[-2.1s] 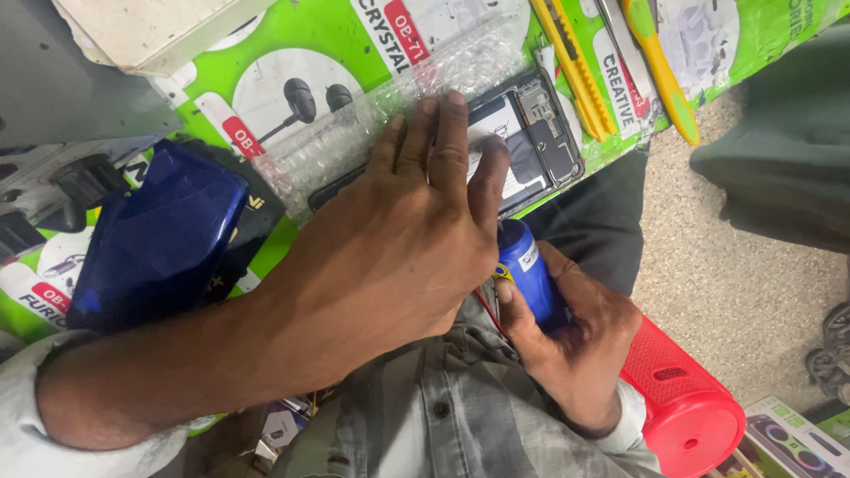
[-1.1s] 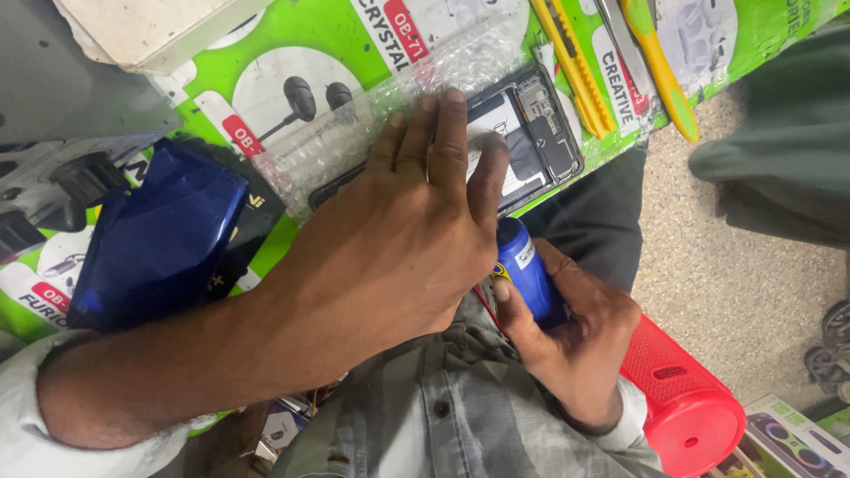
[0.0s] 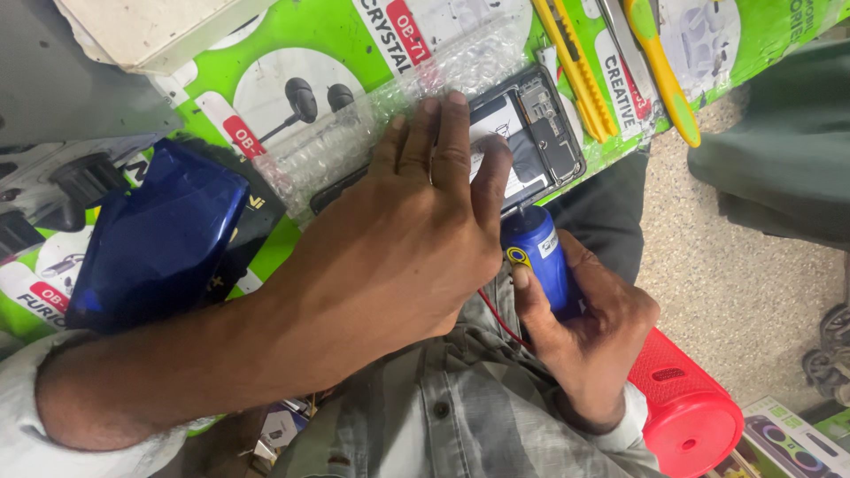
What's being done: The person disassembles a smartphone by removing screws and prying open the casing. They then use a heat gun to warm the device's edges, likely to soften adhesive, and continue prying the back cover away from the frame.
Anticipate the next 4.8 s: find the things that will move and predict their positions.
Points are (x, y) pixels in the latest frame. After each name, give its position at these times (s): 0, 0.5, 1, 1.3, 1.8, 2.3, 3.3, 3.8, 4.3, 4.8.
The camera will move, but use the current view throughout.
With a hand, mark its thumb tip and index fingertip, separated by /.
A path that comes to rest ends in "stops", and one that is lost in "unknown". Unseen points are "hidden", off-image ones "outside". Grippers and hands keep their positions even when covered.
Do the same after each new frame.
blue rotary glue-removal tool with red cord: (542, 262) (552, 254) (541, 261) (553, 252) (552, 257) (550, 254) (574, 243) (547, 254) stops
right hand: (522, 271)/(553, 232) (530, 260)/(561, 226) (524, 268)/(554, 228) (533, 259)/(562, 225) (535, 262)/(564, 224) (531, 261)/(562, 225) (555, 248)/(581, 212) (528, 259)/(559, 224) (535, 254)/(565, 217) (531, 258)/(561, 224)

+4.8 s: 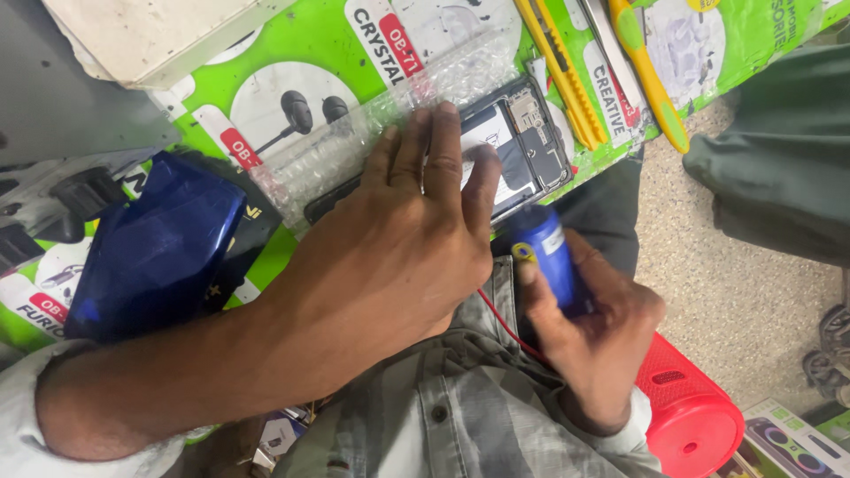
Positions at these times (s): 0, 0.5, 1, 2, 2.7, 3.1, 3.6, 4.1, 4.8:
blue rotary glue-removal tool with red cord: (547, 259) (550, 254) (547, 254) (585, 239) (580, 244) (567, 253) (567, 252) (575, 248) (560, 255)
right hand: (527, 265)/(556, 230) (532, 260)/(569, 226) (526, 262)/(561, 228) (563, 243)/(592, 215) (563, 248)/(594, 221) (548, 257)/(581, 225) (550, 256)/(579, 224) (556, 251)/(588, 221) (545, 257)/(578, 226)

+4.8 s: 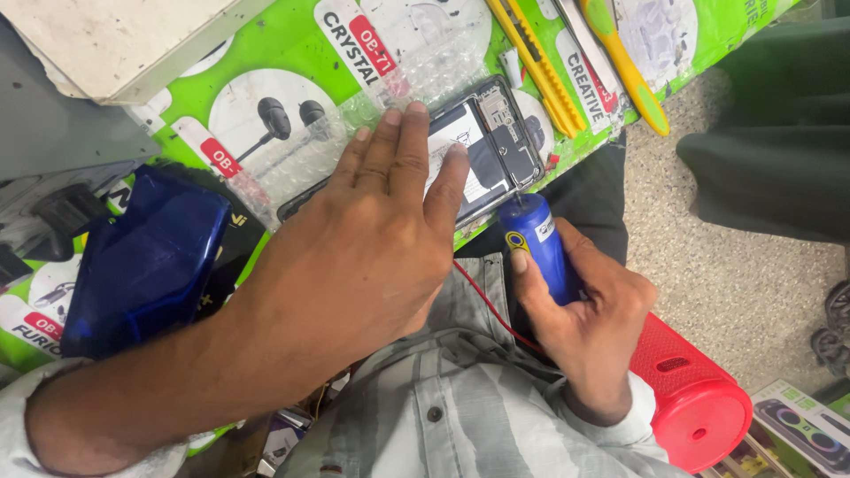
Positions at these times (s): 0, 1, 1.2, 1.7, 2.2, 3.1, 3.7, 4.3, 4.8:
blue rotary glue-removal tool with red cord: (538, 250) (505, 267) (489, 278) (495, 274) (498, 273) (493, 275) (501, 270) stops
left hand: (415, 241)/(439, 144) (402, 237)/(435, 143) (397, 232)/(428, 145) (400, 240)/(424, 143) (397, 242)/(424, 140) (398, 234)/(420, 143) (405, 222)/(418, 143) (404, 219)/(418, 142) (398, 231)/(419, 141)
right hand: (523, 252)/(555, 219) (482, 276)/(514, 235) (462, 289)/(492, 246) (465, 285)/(498, 243) (473, 286)/(505, 243) (466, 288)/(497, 244) (474, 282)/(506, 240) stops

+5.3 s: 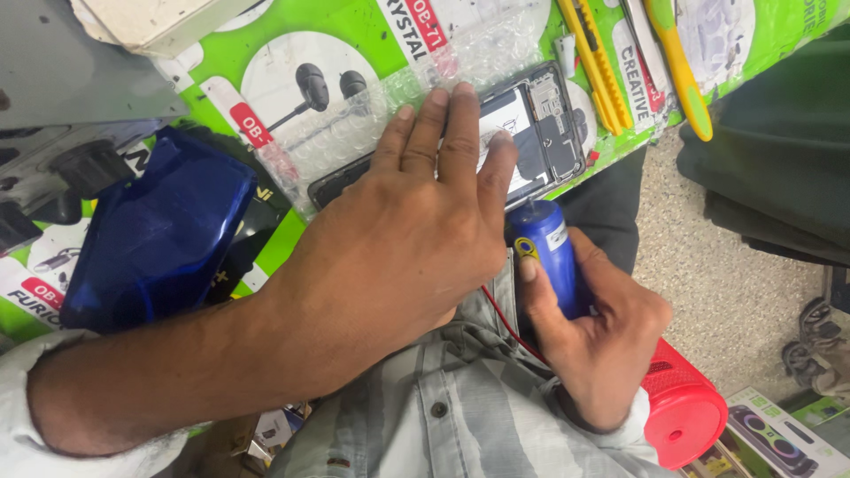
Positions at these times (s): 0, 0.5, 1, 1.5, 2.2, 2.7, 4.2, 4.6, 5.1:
left hand: (442, 221)/(484, 124) (444, 212)/(485, 126) (448, 221)/(491, 129) (458, 233)/(492, 128) (458, 231)/(492, 128) (446, 228)/(493, 128) (449, 216)/(488, 130) (447, 219)/(489, 130) (448, 223)/(489, 131)
right hand: (529, 263)/(562, 227) (522, 272)/(553, 236) (543, 258)/(574, 224) (531, 260)/(565, 225) (540, 254)/(572, 220) (533, 260)/(569, 226) (544, 254)/(575, 219) (546, 253)/(577, 219) (530, 265)/(562, 229)

